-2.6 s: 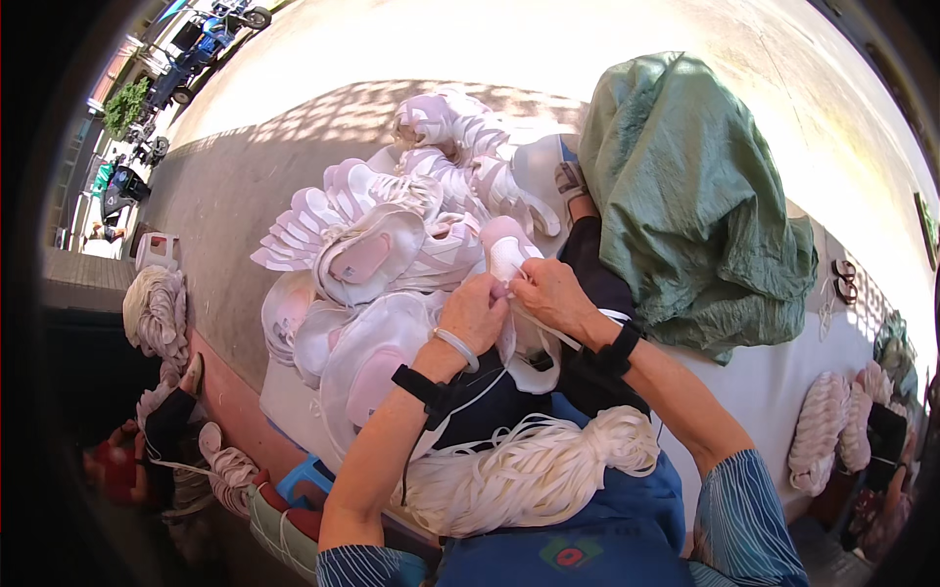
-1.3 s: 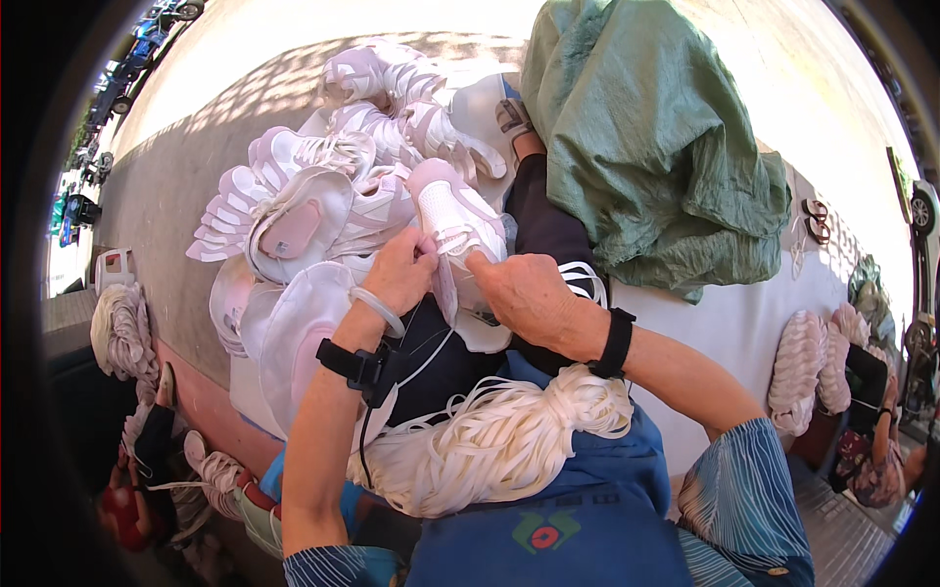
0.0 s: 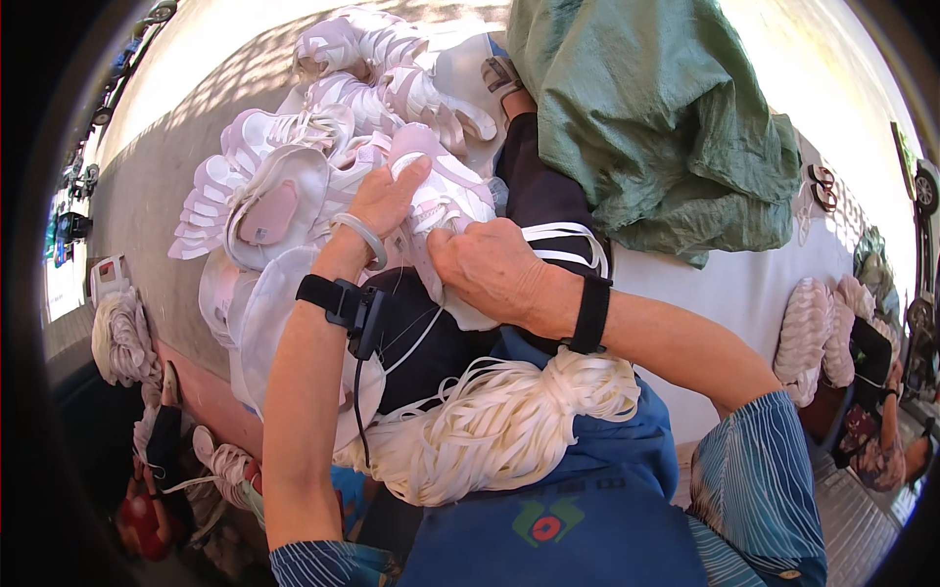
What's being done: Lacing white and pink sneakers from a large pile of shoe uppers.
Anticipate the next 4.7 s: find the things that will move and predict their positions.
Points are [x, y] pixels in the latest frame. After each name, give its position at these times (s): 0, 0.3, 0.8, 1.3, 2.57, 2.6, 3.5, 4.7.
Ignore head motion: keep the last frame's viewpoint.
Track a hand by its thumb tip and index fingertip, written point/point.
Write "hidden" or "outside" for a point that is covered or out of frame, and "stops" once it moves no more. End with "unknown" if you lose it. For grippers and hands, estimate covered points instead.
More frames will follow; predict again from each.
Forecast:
white and pink sneaker upper: [445, 210] [442, 221] [443, 221] [439, 229] [433, 223] [433, 222] [433, 218] [424, 217]
white shoelace: [558, 235] [573, 236] [584, 240] [574, 244] [481, 261] [480, 261] [507, 271] [481, 269]
left hand: [423, 164]/[419, 176] [413, 164]/[402, 185] [414, 161]/[424, 174] [409, 167]/[415, 178] [416, 164]/[431, 184] [410, 167]/[424, 184] [420, 163]/[429, 177] [423, 244]/[409, 189]
right hand: [452, 264]/[455, 253] [485, 279]/[486, 263] [478, 262]/[497, 260] [474, 303]/[486, 298] [459, 206]/[467, 205] [456, 209]/[464, 206] [445, 227]/[451, 220] [430, 225]/[437, 222]

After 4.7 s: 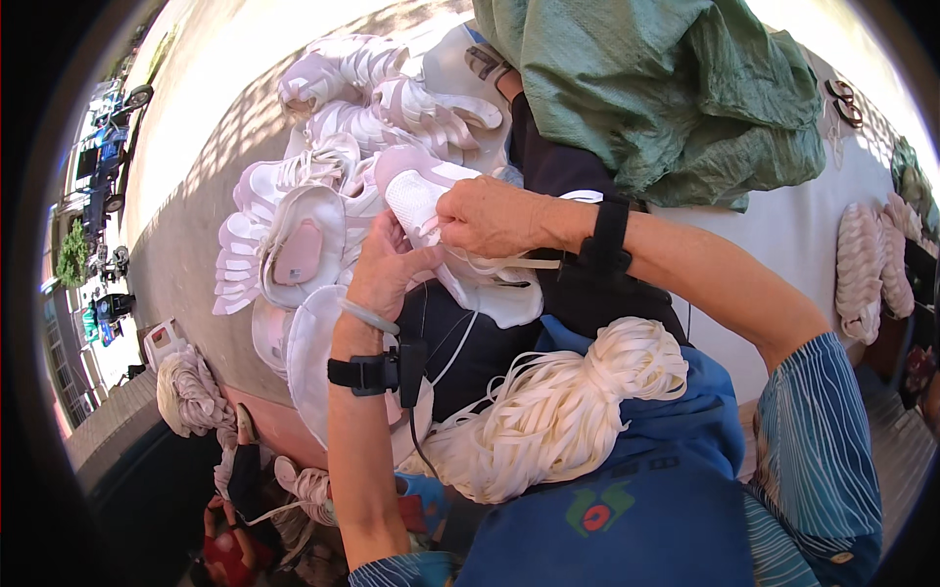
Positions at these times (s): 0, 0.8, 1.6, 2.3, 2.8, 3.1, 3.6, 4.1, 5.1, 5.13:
white and pink sneaker upper: [439, 225] [443, 221] [442, 215] [472, 209] [475, 206] [483, 199] [487, 199] [470, 211] [465, 227] [466, 228]
white shoelace: [507, 263] [503, 260] [577, 195] [580, 201] [583, 206] [584, 209] [600, 206] [590, 205] [602, 201] [604, 203]
left hand: [443, 251]/[420, 200] [440, 237]/[428, 204] [425, 239]/[429, 201] [482, 209]/[464, 187] [490, 211]/[472, 193] [489, 191]/[472, 185] [495, 200]/[485, 177] [473, 237]/[468, 198] [456, 253]/[463, 211] [455, 254]/[464, 212]
right hand: [444, 232]/[453, 226] [471, 215]/[478, 216] [493, 261]/[476, 250] [502, 249]/[519, 239] [503, 254]/[519, 264] [500, 272]/[515, 265] [510, 254]/[527, 249] [491, 242]/[491, 228] [498, 240]/[512, 225] [500, 241]/[513, 226]

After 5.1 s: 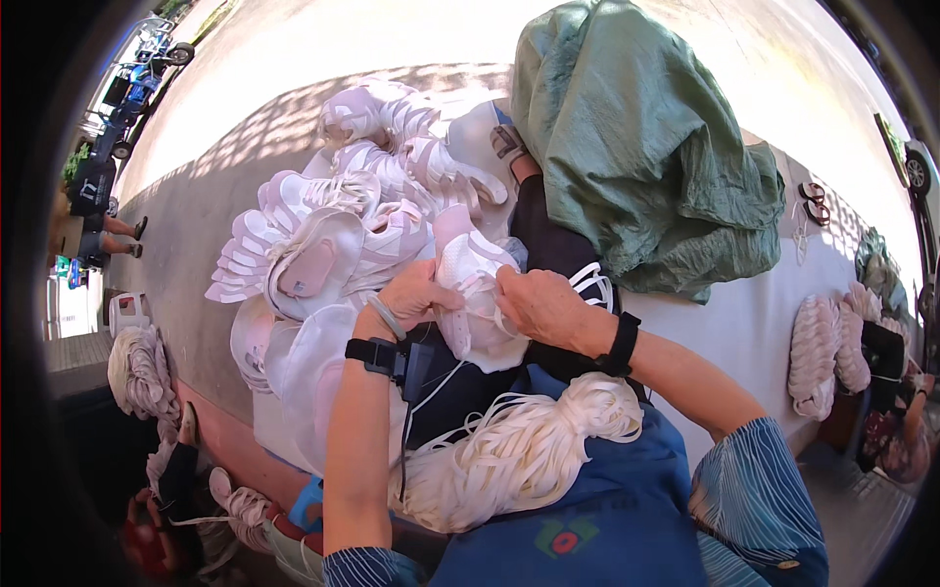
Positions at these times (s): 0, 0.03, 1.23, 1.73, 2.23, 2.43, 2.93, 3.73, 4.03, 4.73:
white and pink sneaker upper: [474, 283] [475, 284] [470, 284] [475, 285] [470, 284] [474, 285] [462, 319] [359, 358] [264, 390] [298, 466]
white shoelace: [589, 280] [590, 282] [508, 331] [507, 332] [590, 297] [592, 294] [596, 297] [453, 372] [418, 391] [404, 474]
left hand: [464, 302]/[473, 270] [463, 303]/[474, 271] [461, 307]/[472, 274] [459, 297]/[472, 267] [454, 290]/[462, 266] [470, 292]/[467, 267] [462, 342]/[461, 307] [310, 356]/[322, 339] [227, 407]/[229, 381] [269, 475]/[269, 450]
right hand: [500, 299]/[513, 289] [501, 300]/[513, 290] [494, 287]/[511, 289] [505, 310]/[525, 301] [507, 321]/[517, 306] [511, 315]/[520, 306] [512, 349]/[523, 333] [516, 445]/[532, 420] [515, 470]/[527, 448] [379, 403]/[389, 369]

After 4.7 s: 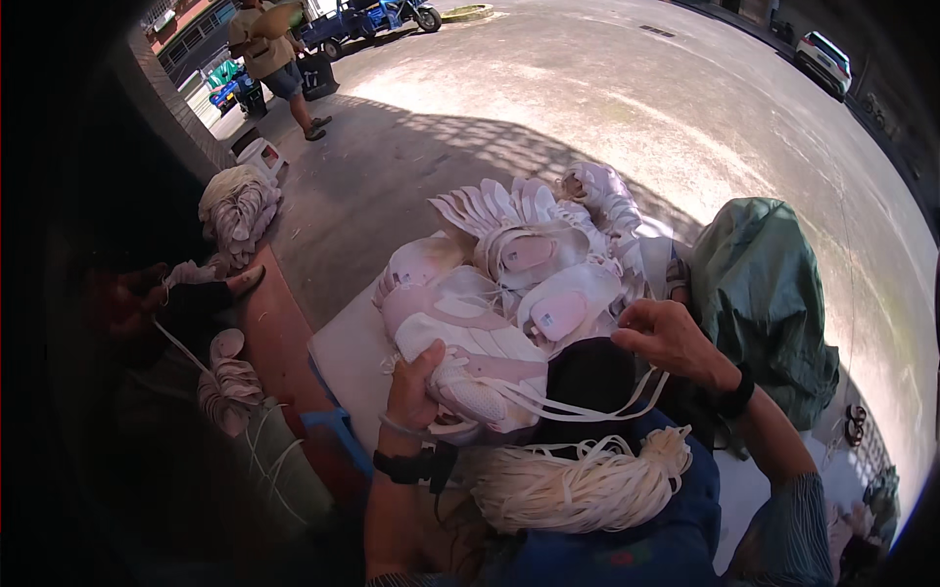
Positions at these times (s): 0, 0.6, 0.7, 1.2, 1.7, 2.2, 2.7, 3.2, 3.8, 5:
white and pink sneaker upper: [470, 360] [496, 358] [501, 355] [554, 377] [579, 372] [575, 365] [580, 376] [573, 374] [598, 371] [595, 367]
white shoelace: [573, 412] [546, 422] [553, 426] [550, 451] [572, 394] [566, 388] [610, 418] [592, 426] [641, 417] [602, 349]
left hand: [439, 345]/[449, 332] [472, 339]/[480, 331] [480, 356]/[486, 340] [539, 363]/[544, 358] [536, 419]/[525, 365] [555, 436]/[538, 413] [600, 458]/[574, 445] [578, 382]/[553, 391] [617, 424]/[589, 421] [578, 429]/[576, 398]
right hand: [621, 342]/[626, 332] [539, 371]/[556, 383] [543, 405]/[556, 406] [571, 440]/[555, 435] [612, 378]/[599, 404] [609, 377]/[598, 402] [616, 475]/[616, 476] [595, 516]/[625, 489] [658, 493]/[658, 474] [611, 392]/[632, 386]

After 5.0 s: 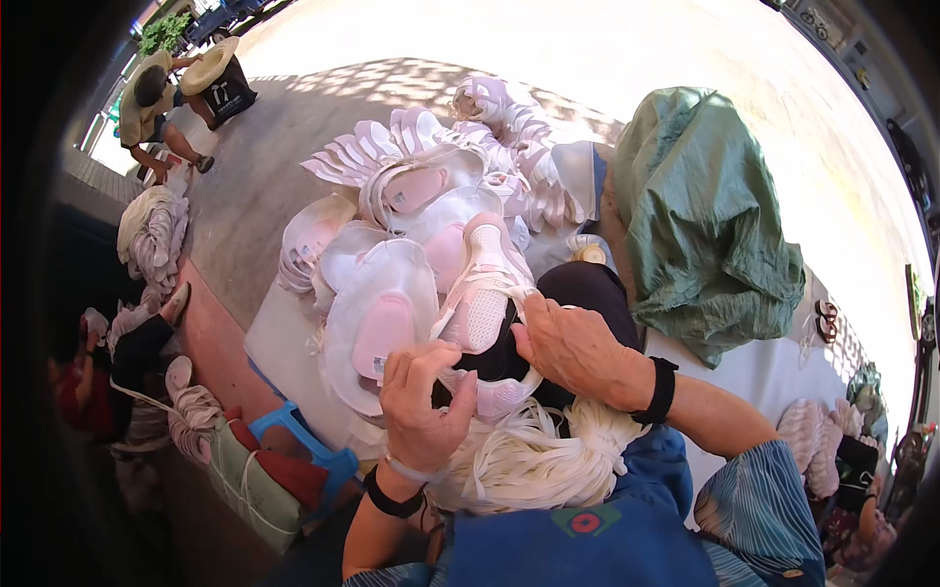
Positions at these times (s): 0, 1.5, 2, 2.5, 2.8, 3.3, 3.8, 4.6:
white and pink sneaker upper: [488, 305] [494, 294] [495, 311] [488, 307] [485, 307] [484, 304] [480, 309] [466, 236]
white shoelace: [492, 282] [533, 304] [495, 283] [485, 283] [482, 282] [483, 278] [478, 277] [465, 202]
left hand: [478, 390]/[461, 356] [533, 365]/[532, 342] [462, 314]/[443, 282] [440, 368]/[440, 340] [453, 378]/[444, 349] [473, 403]/[444, 346] [464, 393]/[440, 335] [411, 303]/[393, 298]
right hand: [515, 332]/[540, 320] [541, 324]/[571, 316] [528, 321]/[544, 299] [529, 331]/[546, 297] [527, 344]/[535, 298] [522, 355]/[523, 312] [517, 331]/[514, 302] [504, 233]/[494, 214]

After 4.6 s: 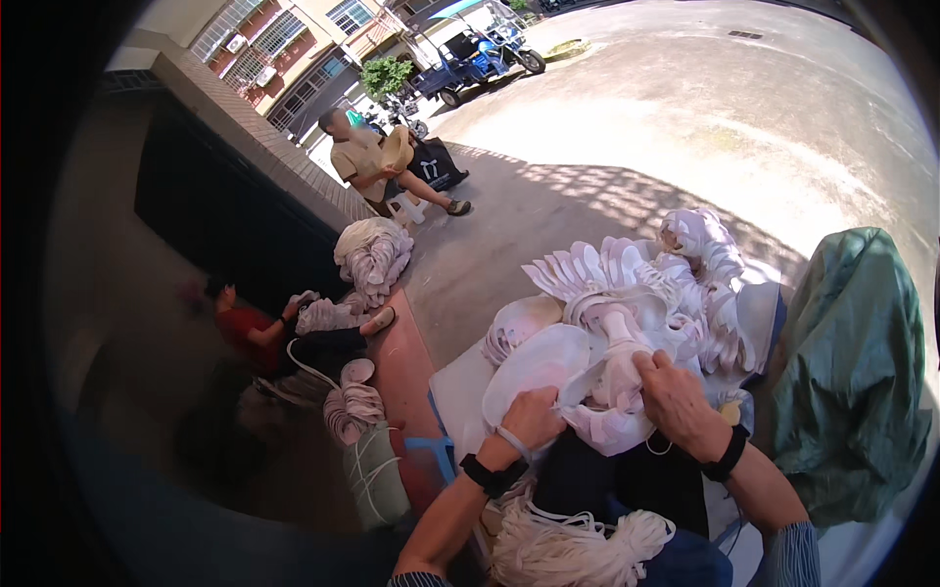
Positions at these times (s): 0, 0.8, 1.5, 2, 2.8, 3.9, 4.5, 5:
white and pink sneaker upper: [620, 379] [598, 417] [592, 439] [583, 435] [588, 433] [593, 429] [585, 435] [581, 436]
white shoelace: [626, 352] [607, 405] [601, 420] [590, 417] [619, 440] [620, 447] [612, 451] [616, 456]
left hand: [570, 412]/[559, 403] [551, 468]/[532, 451] [565, 482]/[548, 460] [563, 490]/[551, 448] [569, 481]/[584, 453] [581, 469]/[583, 485] [570, 476]/[587, 482] [566, 473]/[590, 467]
right hand: [648, 383]/[645, 366] [636, 459]/[627, 429] [625, 461]/[618, 436] [610, 455]/[596, 429] [623, 472]/[626, 459] [620, 484]/[629, 466] [615, 486]/[624, 464] [632, 484]/[644, 474]

